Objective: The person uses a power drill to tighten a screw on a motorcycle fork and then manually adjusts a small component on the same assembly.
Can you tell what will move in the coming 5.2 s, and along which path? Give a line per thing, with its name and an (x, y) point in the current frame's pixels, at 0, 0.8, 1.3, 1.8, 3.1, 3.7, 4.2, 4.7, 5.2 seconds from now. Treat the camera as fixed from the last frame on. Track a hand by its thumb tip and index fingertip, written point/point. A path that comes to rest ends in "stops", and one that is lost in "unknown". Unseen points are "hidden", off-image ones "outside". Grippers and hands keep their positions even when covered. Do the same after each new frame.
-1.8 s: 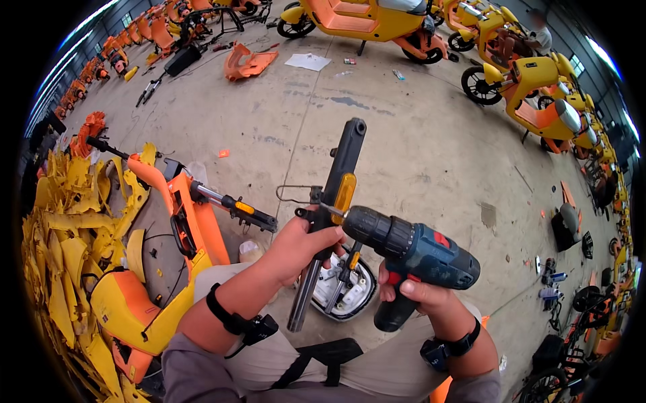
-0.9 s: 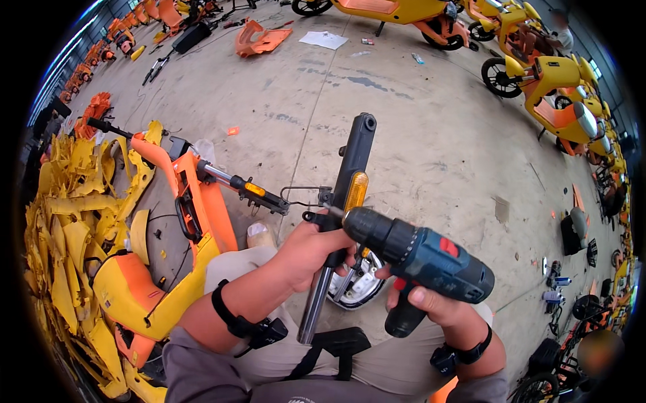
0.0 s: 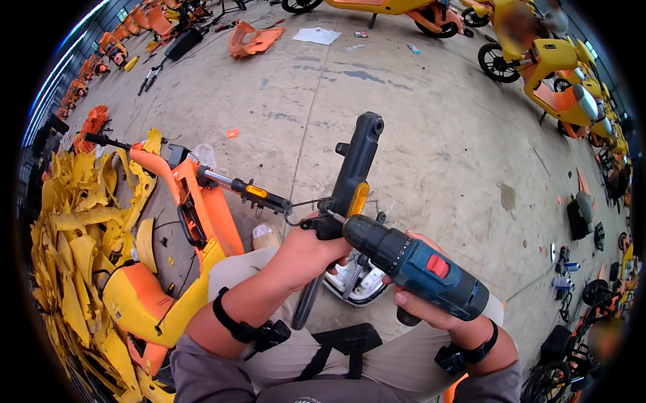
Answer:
blue cordless drill: (420, 268) (428, 271) (429, 270) (431, 260) (434, 265) stops
black wire cable guide: (305, 211) (324, 219) (325, 217) (326, 212) (319, 226) stops
left hand: (353, 244)/(348, 241) (349, 247)/(346, 236) (353, 242)/(352, 226) (352, 232)/(349, 224) (353, 234)/(348, 232) (353, 236)/(347, 225) (353, 236)/(348, 225) (355, 237)/(351, 225) (366, 234)/(356, 223)
right hand: (396, 299)/(408, 234) (407, 303)/(398, 284) (407, 296)/(402, 284) (415, 281)/(402, 257) (410, 297)/(399, 254) (409, 303)/(401, 267) (410, 303)/(404, 286) (409, 301)/(404, 287) (414, 297)/(404, 264)

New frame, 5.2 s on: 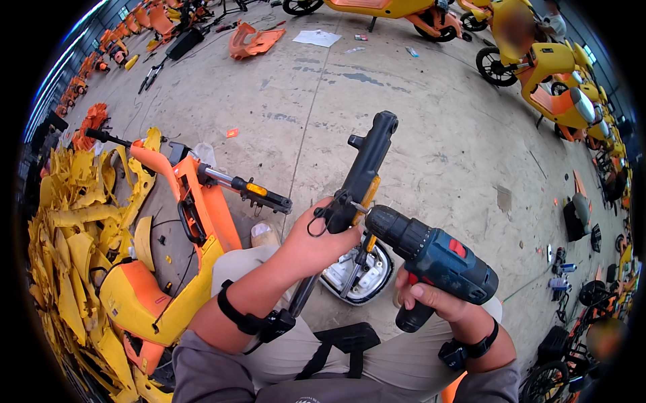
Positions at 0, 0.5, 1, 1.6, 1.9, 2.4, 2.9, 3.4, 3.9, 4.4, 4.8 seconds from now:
blue cordless drill: (436, 259) (444, 253) (447, 252) (443, 255) (443, 256) (441, 256) (439, 255) (464, 225) (438, 225) (445, 217) (448, 213)
black fork leg with amber reflector: (354, 191) (363, 187) (361, 183) (363, 194) (363, 196) (363, 201) (353, 196) (379, 229) (387, 259) (387, 261) (390, 268)
black wire cable guide: (322, 218) (344, 196) (347, 196) (341, 203) (342, 204) hidden hidden hidden hidden hidden hidden
left hand: (366, 229)/(355, 218) (334, 194)/(358, 203) (338, 195)/(361, 186) (328, 187)/(372, 218) (327, 188)/(372, 221) (338, 192)/(374, 228) (329, 181)/(368, 216) (356, 206)/(387, 238) (379, 231)/(392, 264) (387, 231)/(384, 215) (398, 234)/(398, 223)
right hand: (413, 289)/(403, 257) (423, 288)/(411, 250) (430, 287)/(414, 257) (425, 291)/(411, 253) (425, 293)/(409, 252) (421, 292)/(409, 257) (419, 298)/(405, 271) (466, 245)/(442, 200) (431, 255)/(392, 227) (432, 236)/(422, 213) (434, 222)/(428, 216)

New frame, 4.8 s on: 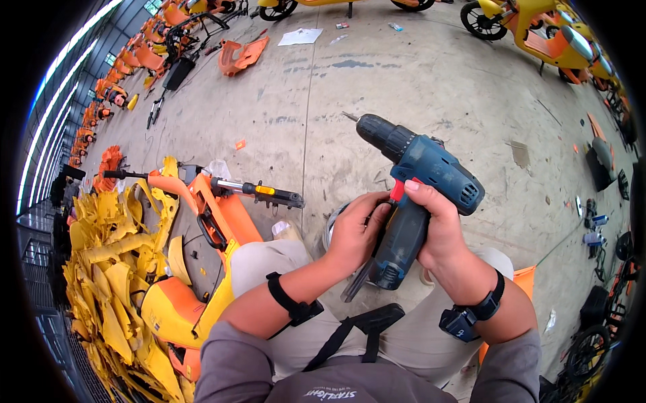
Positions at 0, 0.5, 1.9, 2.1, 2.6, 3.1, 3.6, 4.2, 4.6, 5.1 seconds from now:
blue cordless drill: (424, 173) (434, 175) (423, 171) (422, 175) (429, 171) (424, 170) (404, 199) (412, 183) (389, 190) (393, 186)
black fork leg with amber reflector: (378, 240) (387, 240) (380, 248) (380, 246) (387, 215) (366, 194) (274, 177) (305, 187) (303, 185) (312, 186)
black wire cable guide: hidden (320, 176) (324, 198) (325, 198) (322, 199) (319, 199) (315, 200) (330, 204) (339, 206) (344, 210)
left hand: (386, 205)/(386, 195) (313, 166)/(322, 157) (326, 201)/(330, 187) (328, 202)/(329, 184) (370, 217)/(390, 226) (373, 235)/(380, 223) (304, 210)/(312, 162) (324, 229)/(336, 180) (327, 222)/(338, 178) (333, 222)/(344, 180)
right hand: (409, 185)/(405, 180) (429, 174)/(421, 174) (410, 175)/(408, 175) (408, 180)/(407, 177) (430, 183)/(401, 156) (423, 196)/(406, 146) (401, 225)/(386, 200) (396, 199)/(383, 192) (386, 204)/(354, 200) (388, 198)/(365, 188)

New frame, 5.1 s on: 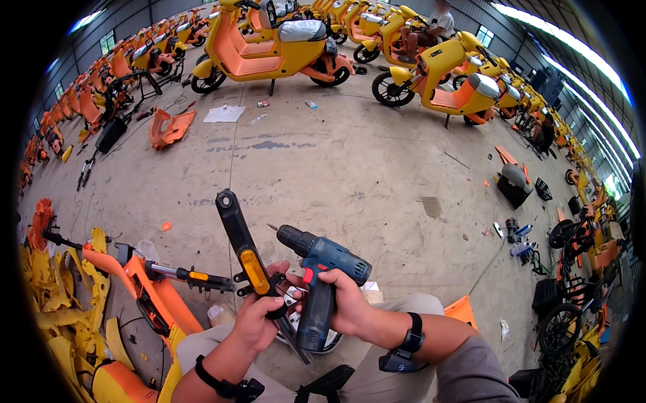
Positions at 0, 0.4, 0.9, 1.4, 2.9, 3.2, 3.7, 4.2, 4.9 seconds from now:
black fork leg with amber reflector: (255, 272) (260, 274) (253, 271) (264, 270) (270, 271) (272, 272) (277, 274) (281, 274) (273, 272)
black wire cable guide: (287, 290) (288, 291) (286, 280) (296, 288) (296, 289) (297, 291) (299, 291) (302, 291) (296, 286)
left hand: (280, 302)/(282, 264) (282, 303)/(285, 268) (274, 295)/(273, 272) (282, 292)/(281, 273) (290, 288)/(288, 283) (293, 290)/(288, 284) (297, 292)/(290, 284) (301, 297)/(291, 287) (292, 291)/(289, 289)
right hand: (323, 275)/(300, 269) (319, 275)/(290, 281) (326, 271)/(299, 276) (327, 275)/(300, 278) (320, 286)/(304, 285) (316, 291)/(304, 289) (316, 295)/(311, 286) (316, 293)/(313, 289) (321, 278)/(316, 270)

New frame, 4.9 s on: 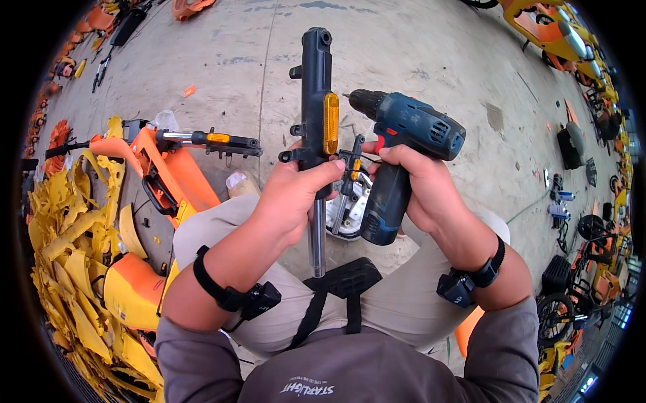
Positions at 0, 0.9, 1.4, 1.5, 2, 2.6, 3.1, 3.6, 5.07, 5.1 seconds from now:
blue cordless drill: (404, 131) (427, 136) (401, 117) (397, 116) (374, 127) (333, 140) (338, 129) (331, 130) (315, 134) (316, 134)
black fork leg with amber reflector: (318, 131) (308, 154) (329, 140) (323, 152) (386, 221) (351, 168) (359, 167) (357, 167) (339, 152) (338, 151)
black wire cable guide: (346, 155) (354, 169) (359, 179) (360, 181) hidden hidden hidden hidden hidden hidden
left hand: (340, 162)/(335, 158) (324, 184)/(320, 182) (345, 192)/(357, 155) (340, 209)/(365, 165) (350, 277)/(373, 221) (347, 218)/(360, 192) (356, 212)/(362, 186) (357, 207)/(361, 186) (345, 196)/(351, 179) (344, 196)/(349, 179)
right hand: (386, 151)/(378, 139) (412, 144)/(408, 141) (388, 126)/(366, 122) (386, 130)/(358, 131) (366, 165)/(343, 162) (520, 203)/(513, 194) (408, 268)/(399, 260) (372, 256)/(364, 247) (370, 238)/(363, 225) (370, 238)/(363, 225)

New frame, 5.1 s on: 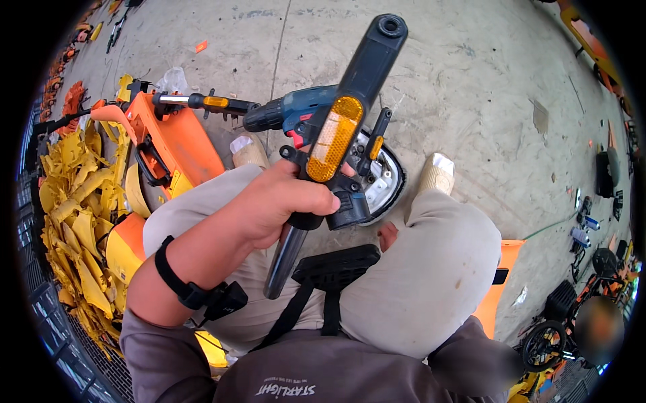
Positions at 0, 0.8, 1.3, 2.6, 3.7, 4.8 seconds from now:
blue cordless drill: (306, 113) (328, 109) (336, 125) (331, 135) (339, 134) (380, 139)
black fork leg with amber reflector: (335, 139) (290, 112) (294, 129) (279, 147) (292, 153) (330, 181)
white tray-like housing with black rim: (371, 181) (371, 181) (356, 188) (356, 190) (353, 191) (343, 266)
black fork leg with amber reflector: (372, 149) (372, 149) (379, 174) (378, 174) (373, 176) (392, 186)
left hand: (333, 205)/(347, 177) (307, 177)/(325, 142) (319, 192)/(340, 155) (306, 211)/(320, 176) (319, 213)/(335, 181) (333, 257)/(363, 216)
right hand: (381, 222)/(376, 207) (368, 225)/(369, 216) (360, 244)/(350, 231) (393, 252)/(390, 241) (391, 252)/(389, 246) (522, 295)/(518, 288)

